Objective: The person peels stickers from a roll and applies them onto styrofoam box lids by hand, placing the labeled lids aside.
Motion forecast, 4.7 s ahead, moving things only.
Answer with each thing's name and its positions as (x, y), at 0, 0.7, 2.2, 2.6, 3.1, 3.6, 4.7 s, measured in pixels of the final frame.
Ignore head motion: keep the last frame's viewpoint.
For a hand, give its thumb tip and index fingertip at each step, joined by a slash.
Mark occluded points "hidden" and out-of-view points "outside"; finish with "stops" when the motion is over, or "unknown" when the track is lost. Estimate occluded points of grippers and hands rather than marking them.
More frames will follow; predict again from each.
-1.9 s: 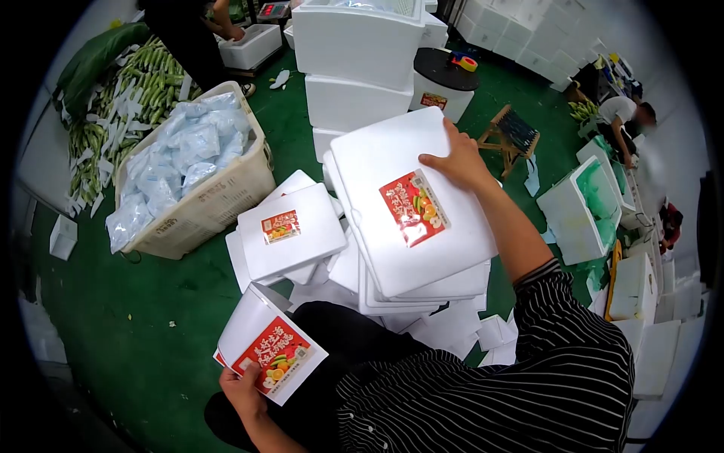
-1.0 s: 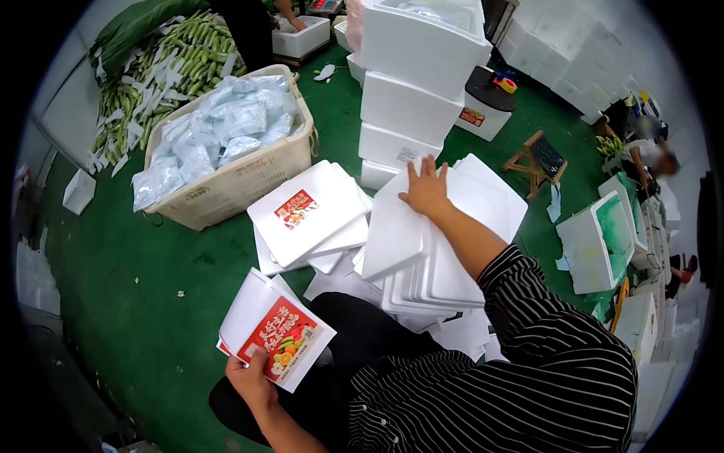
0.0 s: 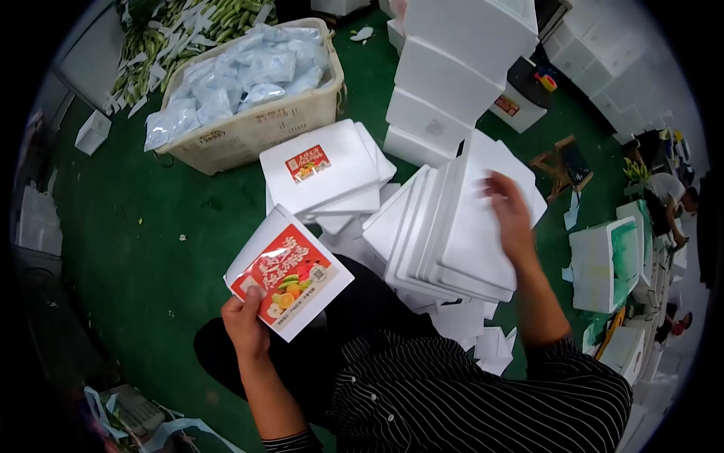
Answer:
strip of red stickers: (287, 274) (261, 248) (280, 275) (286, 277) (294, 277) (271, 274) (215, 313)
white foam lid: (486, 215) (487, 212) (487, 212) (487, 212) (487, 212) (493, 203) (327, 172)
red fruit sticker: (288, 277) (274, 234) (429, 151) (499, 215) (495, 204) (499, 204) (325, 168)
left hand: (249, 289)/(261, 285) (284, 297)/(280, 295) (250, 300)/(247, 278) (249, 304)/(244, 285) (262, 297)/(260, 285) (253, 299)/(249, 304) (206, 339)/(191, 329)
right hand: (489, 200)/(491, 173) (289, 306)/(274, 283) (471, 153)/(454, 141) (513, 251)/(503, 236) (494, 197)/(490, 177) (523, 190)/(547, 182) (289, 247)/(292, 231)

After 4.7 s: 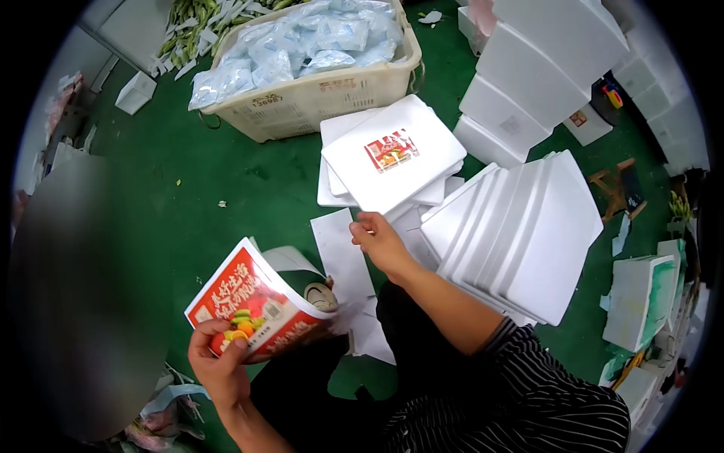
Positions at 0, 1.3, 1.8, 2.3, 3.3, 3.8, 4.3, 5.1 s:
strip of red stickers: (255, 306) (308, 266) (362, 322) (367, 290) (349, 304) (306, 295) (298, 303) (328, 275)
white foam lid: (557, 236) (557, 236) (557, 236) (557, 236) (546, 246) (483, 245) (394, 149) (394, 149)
red fruit sticker: (238, 300) (320, 250) (346, 270) (661, 191) (549, 242) (474, 241) (390, 135) (390, 135)
red fruit sticker: hidden hidden hidden hidden (359, 339) (313, 334) (307, 325) (345, 279)
white backing paper strip: (339, 251) (276, 199) stops
left hand: (239, 337)/(221, 322) (335, 315)/(322, 311) (358, 333)/(352, 314) (335, 334)/(316, 277) (326, 331)/(306, 288) (288, 335)/(261, 293) (272, 325)/(259, 300) (339, 323)/(331, 318)
right hand: (350, 235)/(354, 215) (326, 319)/(315, 293) (360, 313)/(354, 306) (671, 250)/(672, 241) (576, 238)/(598, 235) (523, 215)/(556, 192) (408, 223)/(407, 199) (351, 342)/(343, 323)

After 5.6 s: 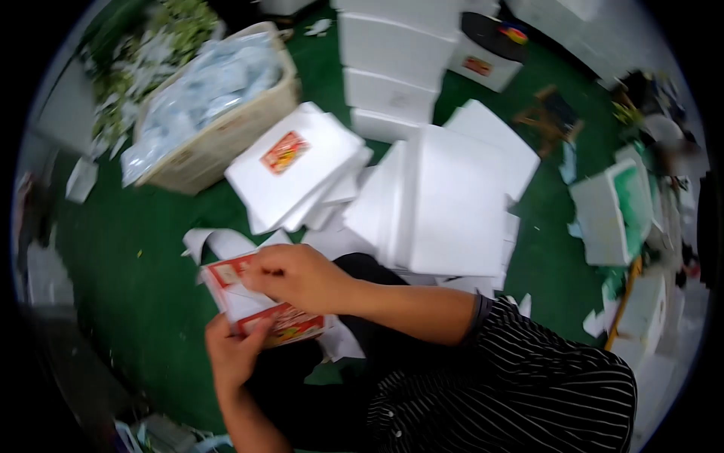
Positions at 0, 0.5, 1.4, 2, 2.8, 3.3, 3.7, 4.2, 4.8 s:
strip of red stickers: (260, 306) (232, 283) (253, 305) (236, 310) (237, 284) (259, 300) (267, 289) (271, 304) (268, 305)
white foam lid: (458, 202) (458, 202) (449, 207) (290, 166) stops
white foam lid: hidden hidden hidden (452, 202) (452, 202) (452, 202) (452, 202) (452, 202) (439, 211)
red fruit sticker: (240, 274) (491, 161) (446, 199) (288, 155) stops
red fruit sticker: hidden (235, 320) (262, 330) (248, 321) (246, 276) (250, 281) (367, 192) (454, 192) (443, 202)
left hand: (266, 322)/(257, 315) (218, 316)/(209, 304) (245, 328)/(236, 315) (220, 327)/(217, 318) (265, 321)/(257, 312) (277, 323)/(269, 314) (259, 332)/(249, 313) (249, 314)/(238, 298) (255, 322)/(238, 300)
right hand: (254, 282)/(256, 288) (517, 187)/(511, 177) (481, 184)/(503, 176) (294, 217)/(294, 214) (260, 329)/(254, 313) (263, 316)/(262, 306) (429, 169)/(423, 170) (473, 219)/(468, 206) (474, 200)/(497, 186)

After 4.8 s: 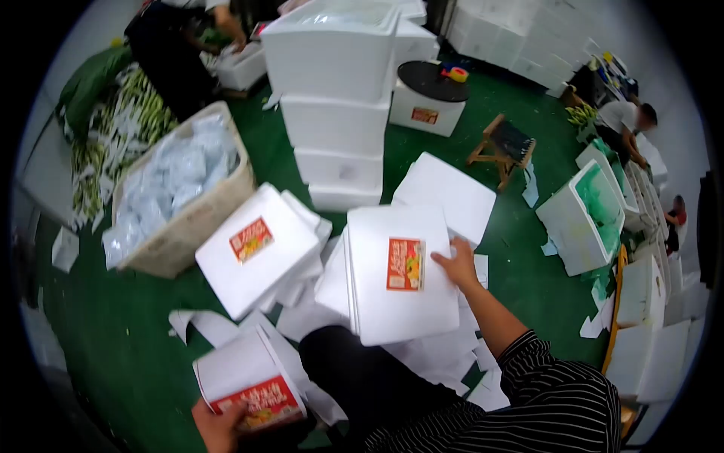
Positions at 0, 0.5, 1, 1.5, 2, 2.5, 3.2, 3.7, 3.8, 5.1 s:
strip of red stickers: (249, 385) (238, 387) (231, 376) (228, 372) (258, 381) (237, 385) (237, 393) (231, 400) (232, 404) (244, 355)
white foam lid: (403, 273) (265, 248) (253, 255) (253, 255) (253, 255) (253, 255) (253, 255) (253, 255) (253, 255) hidden
white foam lid: hidden (405, 265) (405, 265) (405, 265) (405, 265) (405, 265) (408, 267) (333, 232) (301, 232) (250, 261)
red fruit sticker: (405, 264) (265, 240) (253, 251) (253, 251) (253, 251) (253, 251) (253, 251) (253, 251) hidden hidden
red fruit sticker: hidden (236, 389) (229, 352) (235, 358) (252, 333) (412, 258) (411, 262) (340, 216) (299, 217) (247, 261)
left hand: (240, 401)/(223, 383) (213, 400)/(209, 390) (238, 398)/(230, 389) (252, 394)/(244, 391) (252, 398)/(246, 390) (218, 391)/(206, 380) (230, 407)/(218, 397) (222, 418)/(213, 411) (221, 418)/(212, 410) (233, 383)/(225, 374)
right hand: (434, 257)/(455, 238) (293, 272)/(303, 265) (248, 336)/(259, 301) (244, 395)/(242, 386) (283, 317)/(282, 320) (429, 278)/(417, 272) (432, 266)/(446, 257) (386, 234)/(385, 227) (338, 241)/(343, 237) (266, 367)/(265, 308)

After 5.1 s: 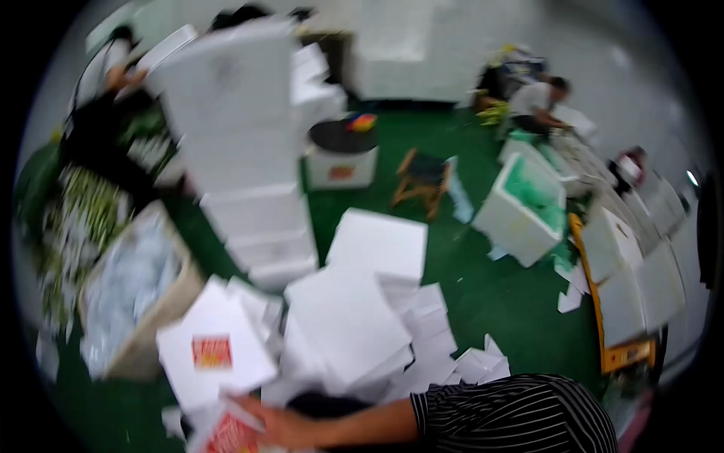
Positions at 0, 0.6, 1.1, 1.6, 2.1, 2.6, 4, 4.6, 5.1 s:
strip of red stickers: (226, 430) (214, 439) (225, 435) (243, 447) (242, 436) (254, 451) (243, 445) outside outside
white foam lid: (347, 323) (347, 323) (347, 323) (347, 323) (347, 323) (347, 323) (355, 326) (226, 319) (191, 348)
red fruit sticker: (230, 436) (233, 427) (235, 437) (238, 444) (251, 433) (256, 415) (350, 317) (223, 308) (185, 349)
left hand: outside/(218, 450) outside outside outside outside outside outside outside outside
right hand: (245, 436)/(229, 389) outside outside (250, 448)/(251, 445) outside (271, 392)/(266, 394) (374, 308)/(390, 296) (271, 350)/(271, 337) outside/(231, 448)

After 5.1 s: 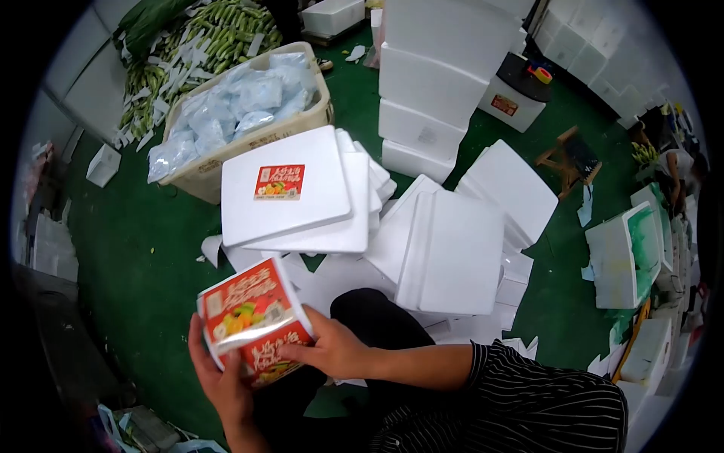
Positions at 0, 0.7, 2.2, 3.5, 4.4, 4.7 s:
strip of red stickers: (255, 319) (281, 288) (346, 346) (324, 320) (300, 319) (310, 293)
white foam lid: (462, 253) (462, 253) (462, 253) (459, 257) (314, 168) (314, 168)
red fruit sticker: (247, 304) (276, 267) (330, 316) (470, 248) (313, 160) (313, 160)
left hand: (235, 346)/(192, 315) (276, 339)/(255, 317) (336, 355)/(329, 336) (314, 343)/(293, 309) (284, 332)/(282, 322) (310, 341)/(299, 319)
right hand: (282, 347)/(282, 313) (311, 317)/(327, 268) (338, 336)/(336, 329) (486, 251)/(498, 253) (354, 322)/(343, 308) (344, 292)/(355, 272)

